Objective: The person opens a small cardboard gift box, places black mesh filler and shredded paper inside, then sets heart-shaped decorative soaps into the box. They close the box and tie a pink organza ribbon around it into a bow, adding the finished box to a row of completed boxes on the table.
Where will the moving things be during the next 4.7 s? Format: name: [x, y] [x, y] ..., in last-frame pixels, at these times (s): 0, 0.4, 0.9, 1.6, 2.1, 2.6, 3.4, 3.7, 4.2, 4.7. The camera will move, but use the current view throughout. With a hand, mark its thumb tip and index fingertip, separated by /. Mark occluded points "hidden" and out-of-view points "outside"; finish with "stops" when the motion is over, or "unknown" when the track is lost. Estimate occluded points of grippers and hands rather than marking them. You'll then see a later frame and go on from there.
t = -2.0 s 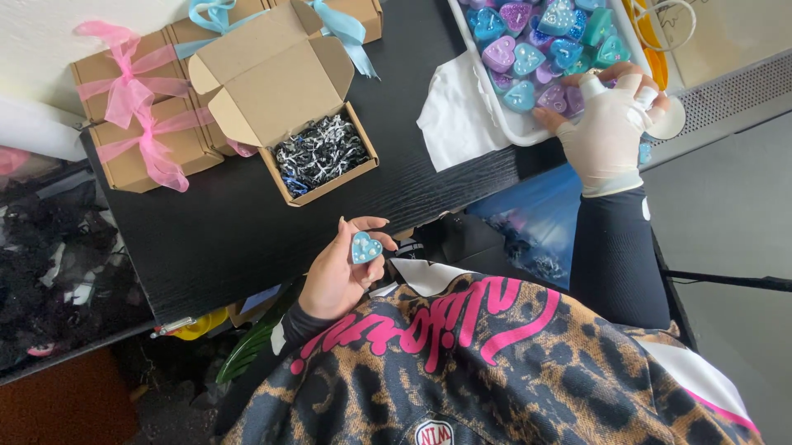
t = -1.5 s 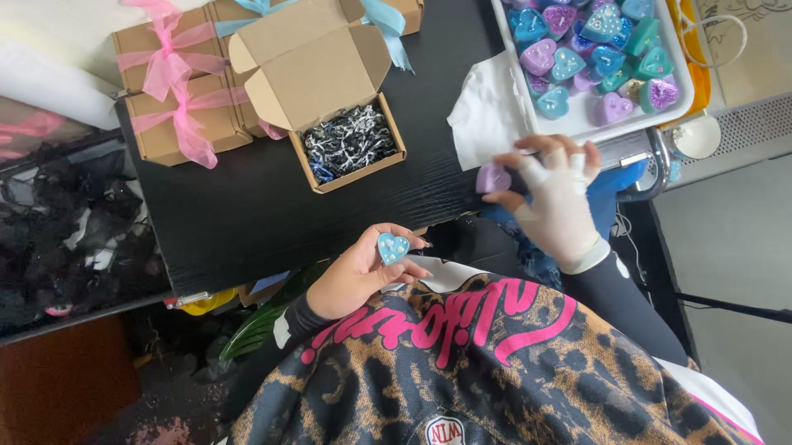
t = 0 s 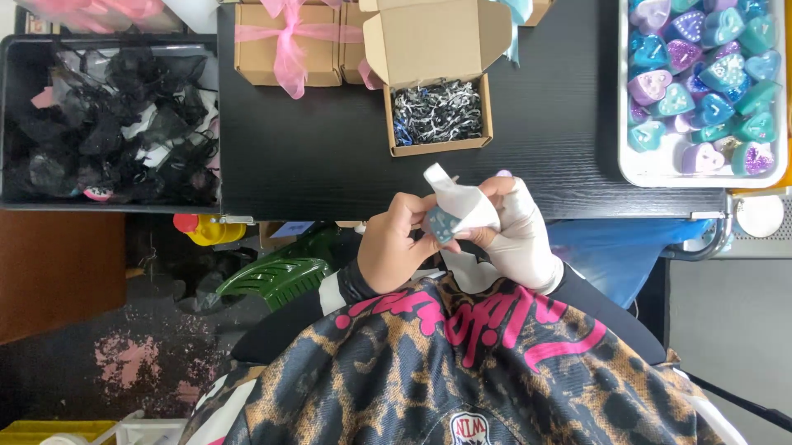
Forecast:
light blue heart-shaped soap: [441, 224] [435, 224] [436, 224] [470, 226] [417, 191] [411, 185] stops
purple heart-shaped soap: [504, 174] [504, 174] [504, 174] [504, 174] [504, 174] [504, 174] [514, 200] [495, 208] [468, 202] [493, 229]
white wiping cloth: [464, 205] [460, 226] [481, 201] [473, 255] [522, 208] [622, 173] [541, 187] [516, 204] [487, 238] [523, 206]
left hand: [447, 231]/[433, 206] [452, 235]/[451, 189] [453, 244]/[439, 201] [457, 258]/[472, 209] [421, 210]/[403, 177] [420, 205]/[389, 161] [495, 215]/[510, 170] [489, 222]/[476, 172] [474, 220]/[477, 180] [493, 252]/[505, 207]
right hand: [461, 231]/[479, 194] [468, 234]/[467, 221] [508, 213]/[500, 204] [476, 228]/[452, 221] [543, 195]/[526, 206] [659, 169]/[642, 147] [556, 192]/[548, 184] [503, 221]/[502, 205] [499, 264]/[490, 233] [536, 209]/[514, 190]

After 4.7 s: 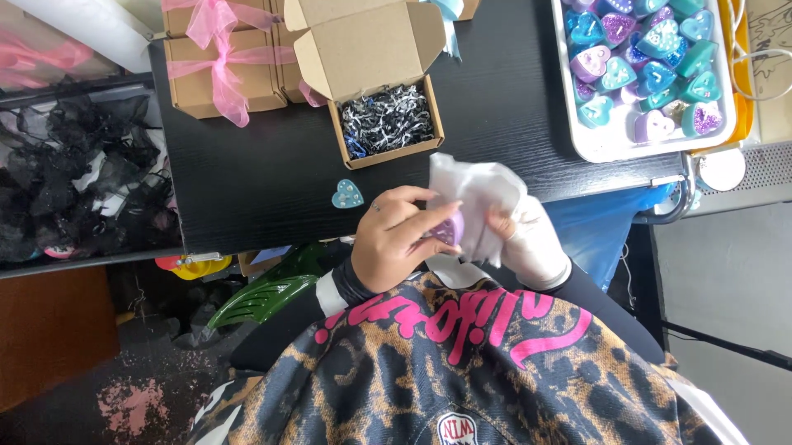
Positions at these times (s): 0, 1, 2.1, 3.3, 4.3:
purple heart-shaped soap: [448, 227] [434, 225] [324, 220] [357, 202] [357, 202]
white wiping cloth: [475, 200] [447, 248] [537, 94] [568, 111] [568, 111]
black mesh pouch: hidden hidden hidden [152, 200] [355, 224]
left hand: [455, 249]/[456, 205] [436, 244]/[439, 202] [342, 230]/[315, 199] [177, 196]/[165, 192] [335, 262]/[335, 203]
right hand: [491, 201]/[469, 185] [453, 226]/[441, 237] [488, 154]/[538, 101] [463, 186]/[461, 176] [360, 250]/[373, 224]

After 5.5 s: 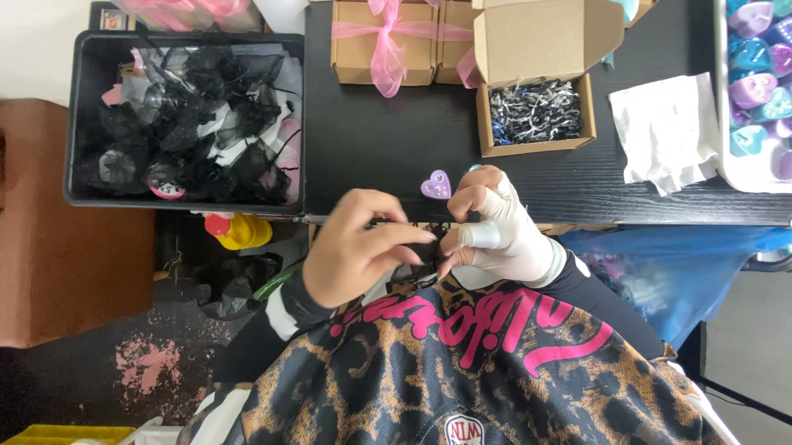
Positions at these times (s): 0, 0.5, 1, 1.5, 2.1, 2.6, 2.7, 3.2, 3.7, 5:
light blue heart-shaped soap: [475, 168] [475, 168] [475, 168] [475, 168] [475, 168] [471, 166] [465, 155] [449, 139] stops
purple heart-shaped soap: [436, 185] [436, 185] [436, 185] [436, 185] [474, 216] [476, 203] [473, 191] [482, 199] [454, 195] [426, 189]
black mesh pouch: [423, 251] [424, 256] [409, 249] [387, 226] [414, 203] [422, 198] [424, 198] [438, 202] [433, 204] [426, 194]
left hand: [413, 244]/[422, 220] [422, 257]/[407, 244] [418, 305]/[405, 174] [398, 250]/[396, 180] [431, 221]/[418, 163] [436, 219]/[428, 156] [437, 220]/[430, 159] [445, 229]/[443, 167] [431, 227]/[444, 165] [438, 214]/[435, 143]
right hand: [440, 281]/[448, 252] [441, 282]/[468, 262] [431, 279]/[447, 263] [438, 230]/[429, 187] [454, 237]/[467, 194] [458, 234]/[471, 187] [453, 223]/[467, 175] [484, 216]/[478, 177] [449, 220]/[465, 183] [443, 204]/[458, 198]

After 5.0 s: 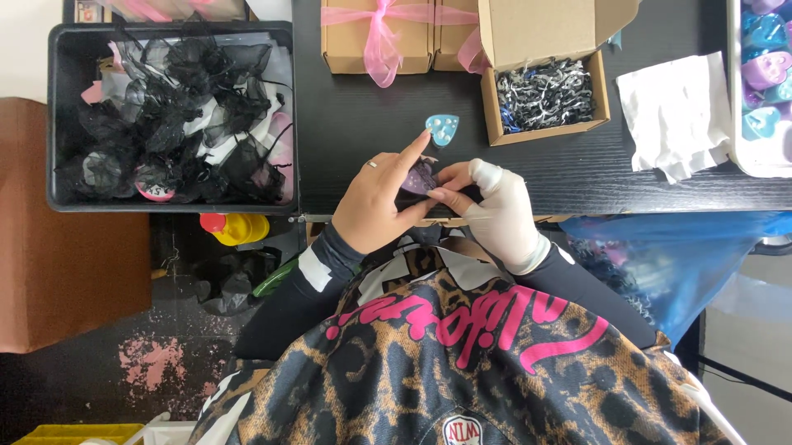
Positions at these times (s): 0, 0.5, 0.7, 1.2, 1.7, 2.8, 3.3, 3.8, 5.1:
purple heart-shaped soap: [418, 179] [417, 183] [424, 177] [439, 175] [438, 178] [428, 185] [431, 184] [433, 190] [426, 190]
black mesh pouch: [418, 184] [410, 186] [409, 183] [432, 182] [430, 185] [425, 189] [432, 188] [455, 191] [453, 197]
left hand: [431, 204]/[425, 130] [438, 214]/[405, 132] [432, 229]/[396, 127] [418, 190]/[417, 181] [419, 192]/[414, 187] [425, 188]/[412, 136] [441, 200]/[437, 134] [436, 206]/[453, 138] [441, 214]/[443, 136]
right hand: [436, 194]/[451, 187] [435, 188]/[446, 187] [445, 184]/[458, 179] [451, 193]/[470, 189] [437, 204]/[460, 202] [439, 193]/[447, 179] [450, 191]/[460, 170] [486, 195]/[494, 173] [477, 225]/[496, 205]

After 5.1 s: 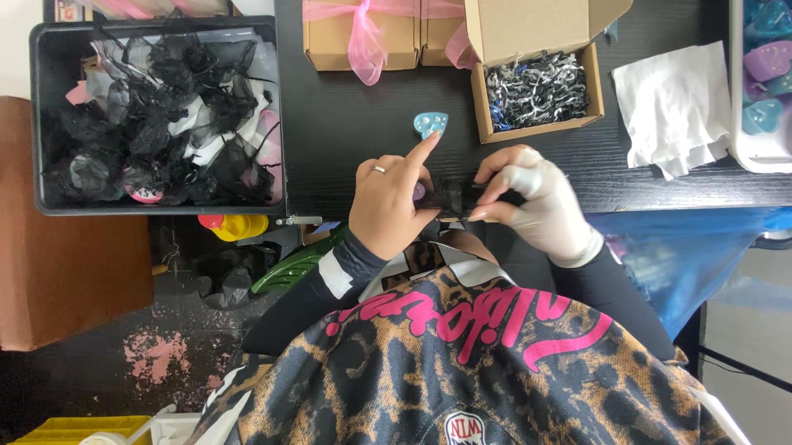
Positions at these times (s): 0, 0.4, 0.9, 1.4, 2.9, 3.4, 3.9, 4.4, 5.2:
purple heart-shaped soap: [420, 190] [424, 193] [424, 196] [429, 200] [487, 168] [505, 85] [482, 100] stops
black mesh pouch: [448, 197] [450, 199] [453, 193] [461, 192] [484, 167] [504, 82] [481, 96] stops
left hand: [437, 213]/[437, 136] [437, 213]/[442, 144] [438, 209]/[444, 143] [449, 211]/[450, 150] [468, 228]/[425, 158] [423, 176]/[391, 137] [416, 180]/[399, 146] [294, 166]/[290, 151] [258, 159]/[250, 170]
right hand: [472, 224]/[490, 204] [483, 220]/[502, 211] [467, 208]/[481, 191] [501, 182]/[512, 181] [477, 192]/[484, 153] [499, 114]/[483, 68] [487, 108]/[486, 85] [496, 134]/[509, 100] [487, 177]/[482, 167]

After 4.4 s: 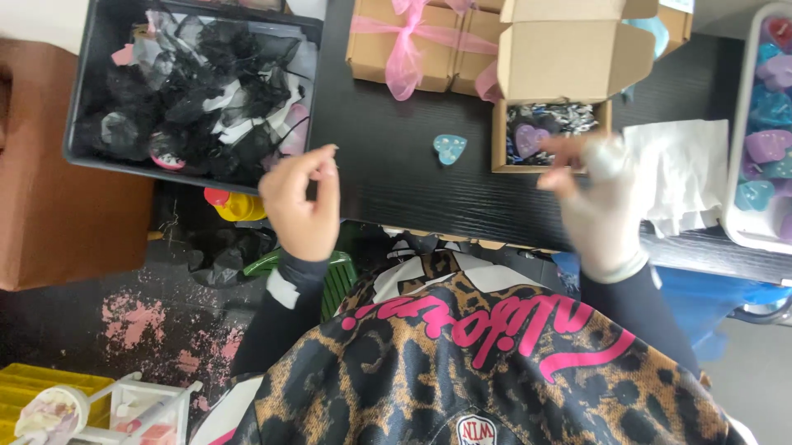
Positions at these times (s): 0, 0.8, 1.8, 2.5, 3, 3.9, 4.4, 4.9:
light blue heart-shaped soap: [449, 148] [449, 148] [449, 148] [449, 148] [449, 148] [460, 213] [447, 198] [446, 192]
black mesh pouch: hidden [275, 137] [374, 251] [382, 250] [384, 248] [407, 200] [415, 205] [414, 202]
left hand: [332, 165]/[332, 150] [294, 149]/[284, 159] [372, 231]/[365, 242] [355, 227]/[389, 176] [383, 276]/[415, 198] [407, 220]/[427, 163] stops
right hand: [530, 175]/[549, 147] [514, 214]/[509, 203] [406, 260]/[388, 255] [420, 269]/[429, 273] [443, 295]/[447, 251] [443, 229]/[454, 194] [436, 232]/[455, 182] [436, 219]/[436, 169]

